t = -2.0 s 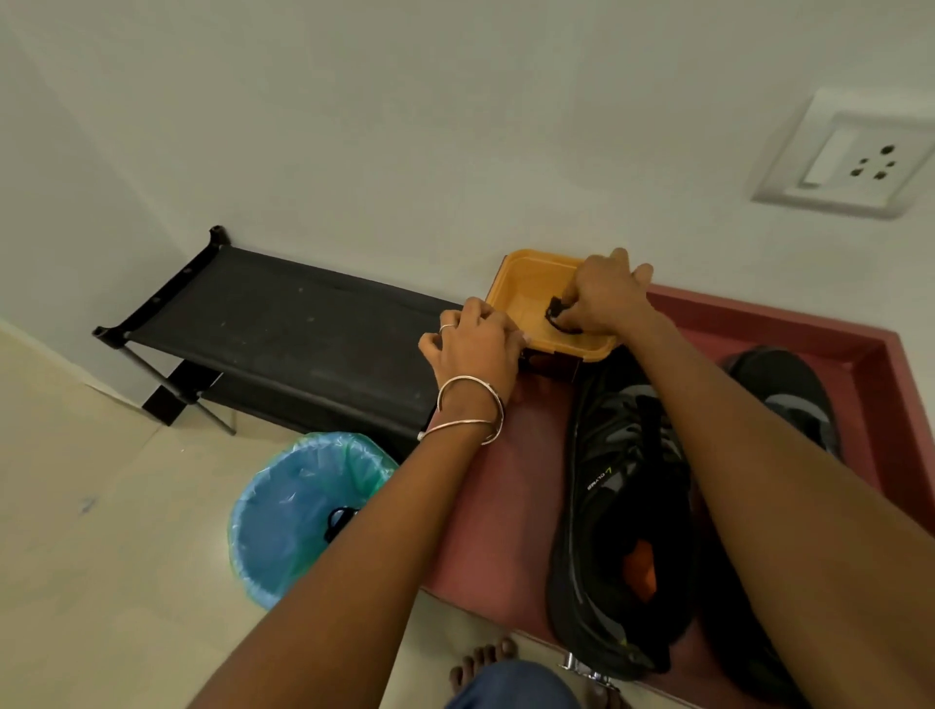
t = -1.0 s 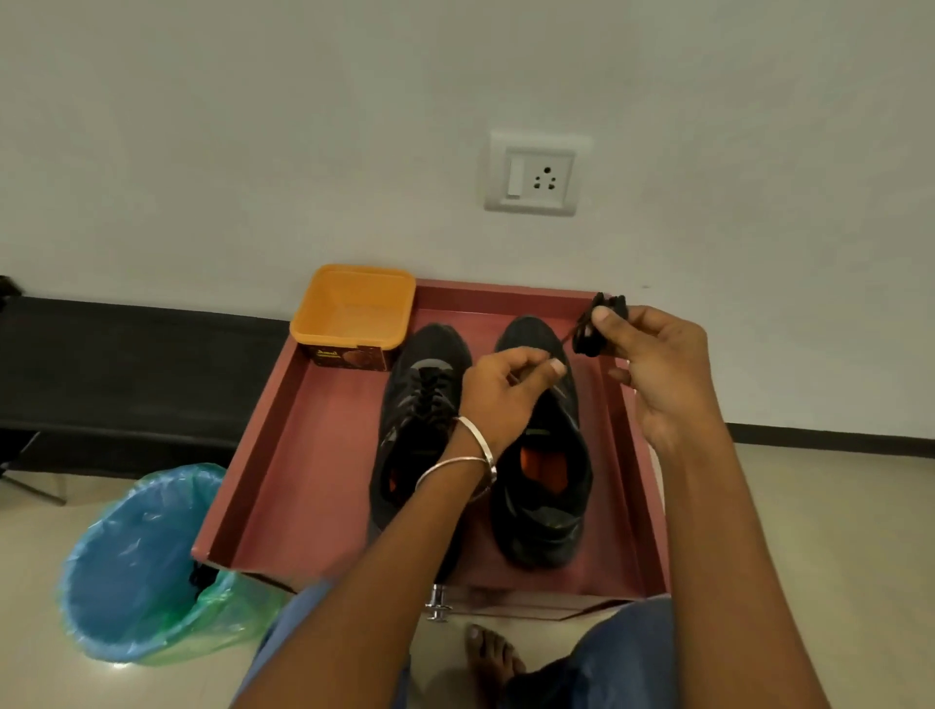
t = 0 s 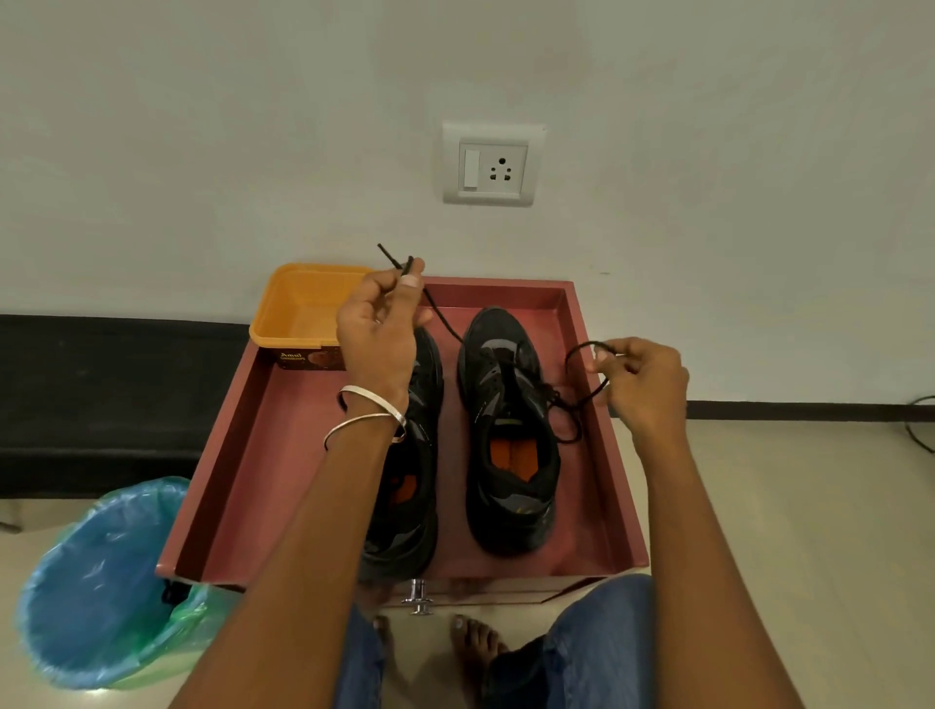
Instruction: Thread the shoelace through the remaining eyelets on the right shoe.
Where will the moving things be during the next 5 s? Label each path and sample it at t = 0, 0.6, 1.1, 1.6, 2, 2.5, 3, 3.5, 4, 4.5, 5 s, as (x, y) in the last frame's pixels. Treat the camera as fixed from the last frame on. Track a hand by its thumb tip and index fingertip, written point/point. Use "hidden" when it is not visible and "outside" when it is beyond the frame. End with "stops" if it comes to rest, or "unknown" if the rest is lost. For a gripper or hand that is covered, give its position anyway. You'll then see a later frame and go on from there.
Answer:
black shoelace: (558, 398) (561, 405) (565, 444) (556, 396) (553, 392) (563, 404) (571, 440) (568, 451) (497, 395) (578, 399) (569, 386)
black sneaker with orange insole: (508, 431) (508, 431) (508, 431) (508, 431) (508, 431) (508, 431) (506, 433) (501, 464) (499, 466) stops
left hand: (411, 277)/(415, 281) (492, 329)/(497, 322) (494, 359)/(500, 344) (503, 351)/(502, 333) (470, 321)/(475, 329) (488, 337)/(494, 319) (524, 408)/(496, 364) (516, 431)/(483, 423) (498, 398)/(475, 382) (474, 388)/(473, 378) (473, 382)/(474, 376)
right hand: (607, 345)/(598, 342) (501, 356)/(525, 289) (507, 342)/(503, 343) (557, 324)/(555, 332) (606, 311)/(605, 318) (546, 340)/(566, 329) (546, 352)/(536, 355) (531, 392)/(524, 398) (500, 386)/(495, 388) (495, 386)/(488, 384) (506, 382)/(486, 383)

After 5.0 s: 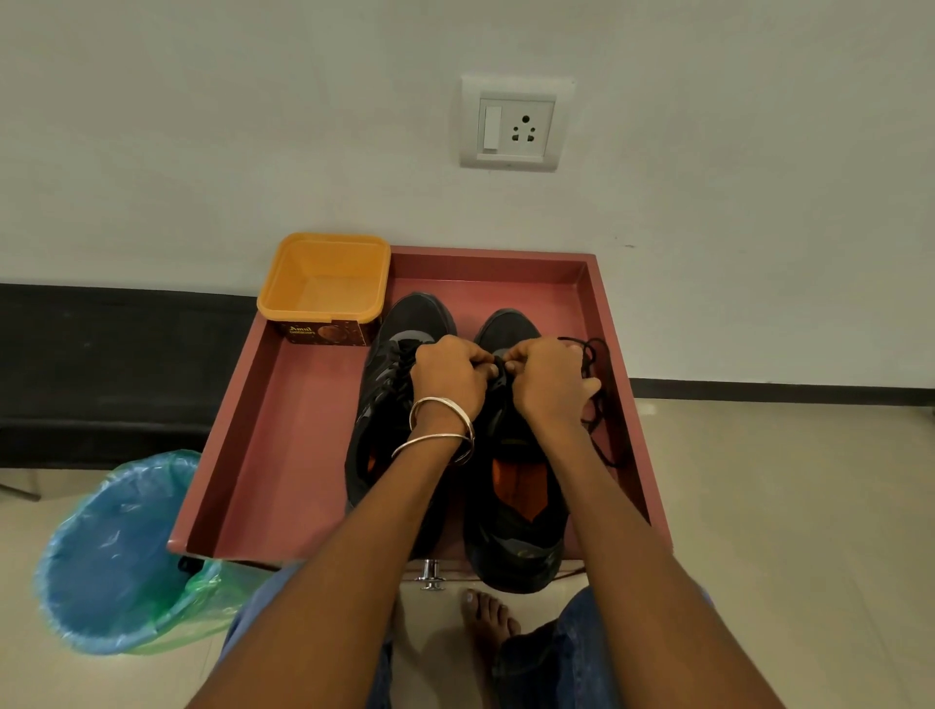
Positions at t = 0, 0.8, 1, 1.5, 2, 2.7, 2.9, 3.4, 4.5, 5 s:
black shoelace: (592, 365) (596, 351) (596, 348) (470, 328) (487, 350) (571, 392) (581, 389) (584, 409) (534, 304) (575, 371)
left hand: (490, 360)/(491, 354) (485, 340)/(469, 348) (483, 334)/(469, 347) (411, 189)/(418, 197) (482, 322)/(475, 338) (516, 329)/(508, 288) (539, 344)/(533, 339) (539, 322)/(532, 297) (455, 279)/(464, 287) (546, 329)/(546, 309)
right hand: (525, 360)/(503, 361) (520, 374)/(515, 353) (515, 381)/(522, 357) (514, 379)/(524, 359) (517, 377)/(524, 356) (552, 320)/(548, 304) (562, 320)/(562, 295) (575, 322)/(579, 309) (598, 321)/(604, 309) (547, 319)/(554, 306)

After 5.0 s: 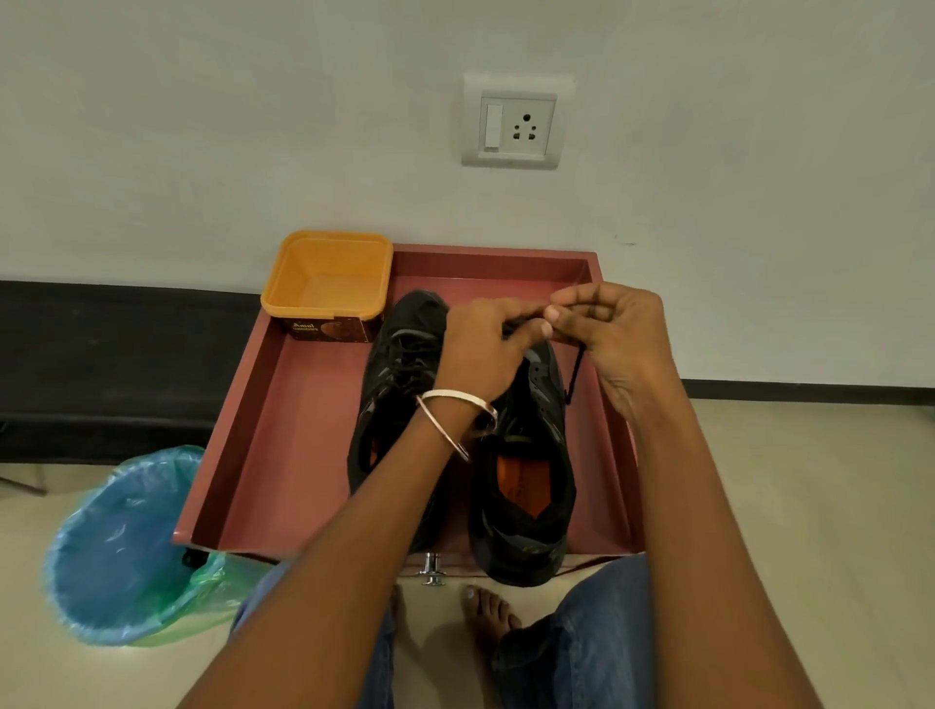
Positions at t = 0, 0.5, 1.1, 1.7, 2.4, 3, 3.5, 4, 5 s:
black shoelace: (574, 365) (499, 310) (550, 341) (528, 368) (536, 372) (536, 364) (538, 367) (539, 367) (552, 359)
left hand: (546, 324)/(546, 305) (387, 270)/(392, 276) (544, 337)/(541, 319) (520, 356)/(522, 357) (521, 364)/(526, 364) (522, 361)/(517, 361) (527, 366)/(522, 367) (531, 367)/(528, 362) (504, 326)/(506, 310)
right hand: (547, 314)/(554, 301) (592, 332)/(593, 320) (544, 323)/(561, 321) (519, 400)/(538, 390) (545, 392)/(541, 394) (545, 364)/(540, 357) (545, 372)/(544, 362) (546, 357)/(543, 371) (560, 314)/(554, 305)

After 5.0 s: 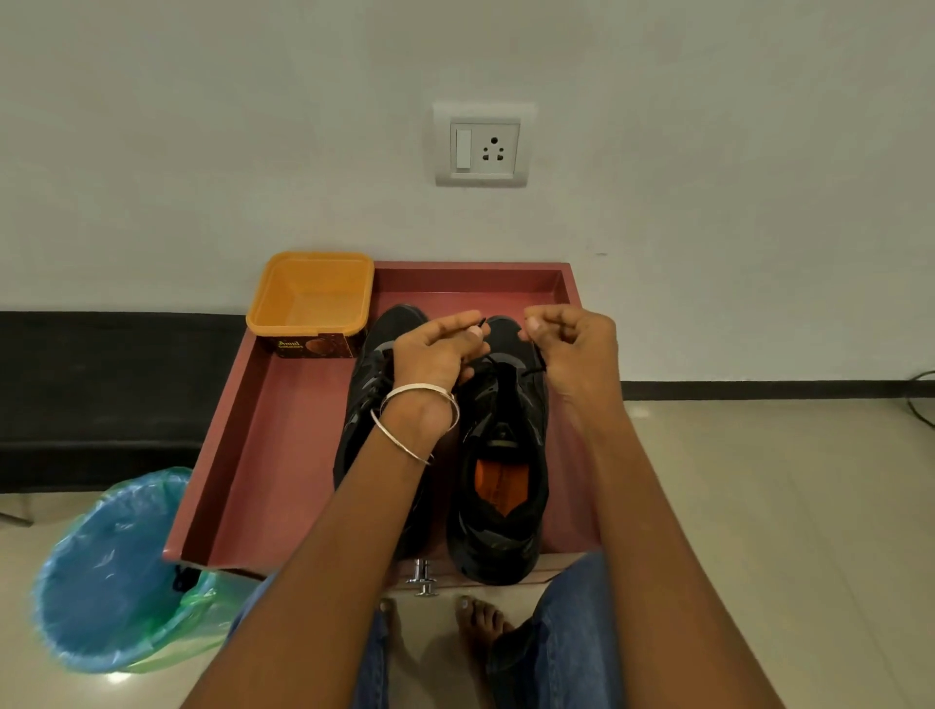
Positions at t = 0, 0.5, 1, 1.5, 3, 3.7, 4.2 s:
black shoelace: (526, 365) (517, 369) (496, 340) (517, 200) (493, 310) (536, 257) (512, 287)
left hand: (480, 336)/(480, 321) (507, 351)/(490, 331) (490, 305)/(489, 293) outside (522, 402)/(487, 389) (516, 332)/(519, 312) (511, 317)/(527, 333)
right hand: (531, 323)/(525, 314) (508, 332)/(510, 310) (504, 375)/(527, 335) (489, 408)/(522, 359) (516, 283)/(506, 281) (579, 163)/(564, 159) (550, 275)/(559, 291)

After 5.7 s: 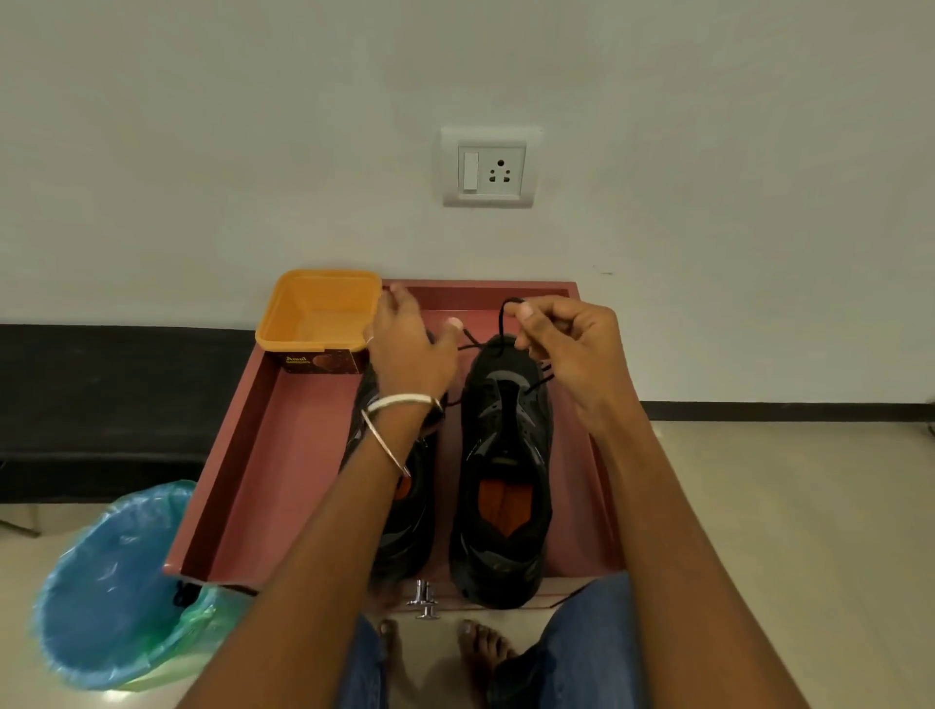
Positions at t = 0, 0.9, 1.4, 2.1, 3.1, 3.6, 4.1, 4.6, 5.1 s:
black shoelace: (500, 333) (535, 383) (529, 387) (562, 443) (510, 369) (503, 372) (497, 385) (501, 373) (475, 375)
left hand: (453, 321)/(411, 298) (501, 328)/(501, 341) (490, 334)/(487, 346) (495, 373)/(494, 356) (505, 408)/(486, 391) (505, 414)/(488, 391) (483, 391)/(482, 383) (472, 376)/(457, 384) (420, 316)/(433, 328)
right hand: (521, 307)/(507, 313) (520, 331)/(516, 332) (551, 359)/(568, 344) (511, 377)/(514, 353) (513, 387)/(512, 389) (509, 393)/(504, 393) (508, 392)/(500, 410) (491, 417)/(520, 409) (515, 476)/(527, 465)

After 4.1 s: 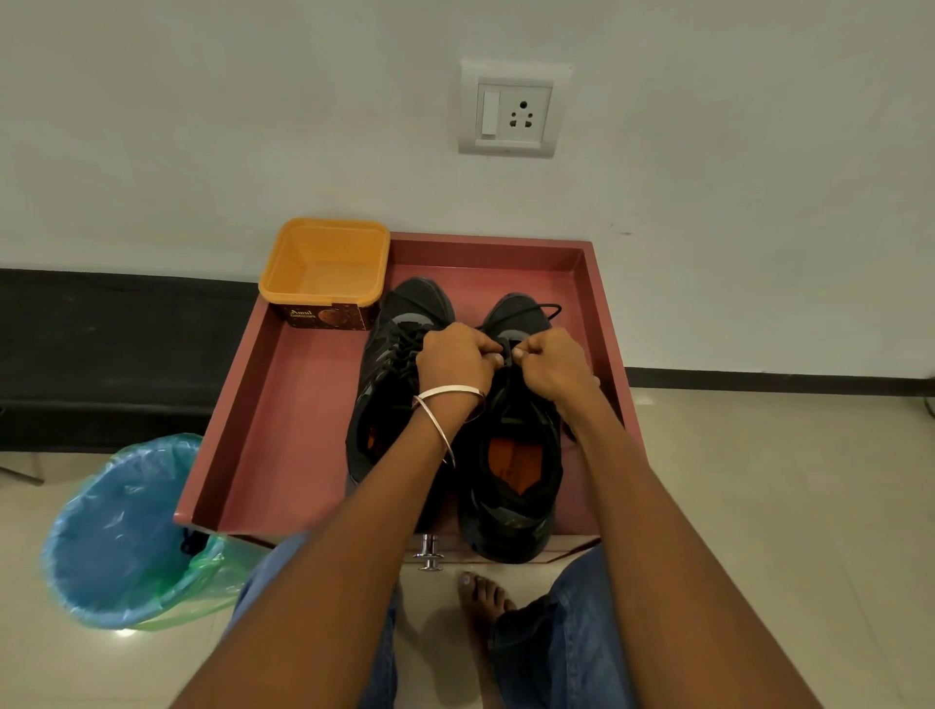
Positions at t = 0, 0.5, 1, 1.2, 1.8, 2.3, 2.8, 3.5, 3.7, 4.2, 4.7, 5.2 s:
black shoelace: (511, 345) (516, 333) (493, 334) (460, 293) (512, 338) (451, 251) (509, 324) (473, 347) (475, 342) (488, 339) (489, 326) (494, 311)
left hand: (497, 351)/(495, 343) (486, 335)/(470, 343) (437, 270)/(451, 282) (342, 140)/(368, 155) (497, 352)/(475, 363) (377, 117)/(406, 149) (499, 356)/(482, 362) (475, 318)/(439, 349) (460, 293)/(448, 295) (464, 349)/(471, 346) (478, 289)/(477, 317) (497, 251)/(510, 275)
right hand: (522, 353)/(513, 371) (506, 377)/(537, 370) (528, 436)/(539, 426) (528, 433)/(539, 427) (532, 431)/(544, 423) (526, 431)/(537, 425) (531, 432)/(542, 424) (529, 429)/(535, 428) (531, 430)/(536, 428) (527, 429)/(533, 427) (529, 430)/(540, 420) (477, 323)/(480, 316)

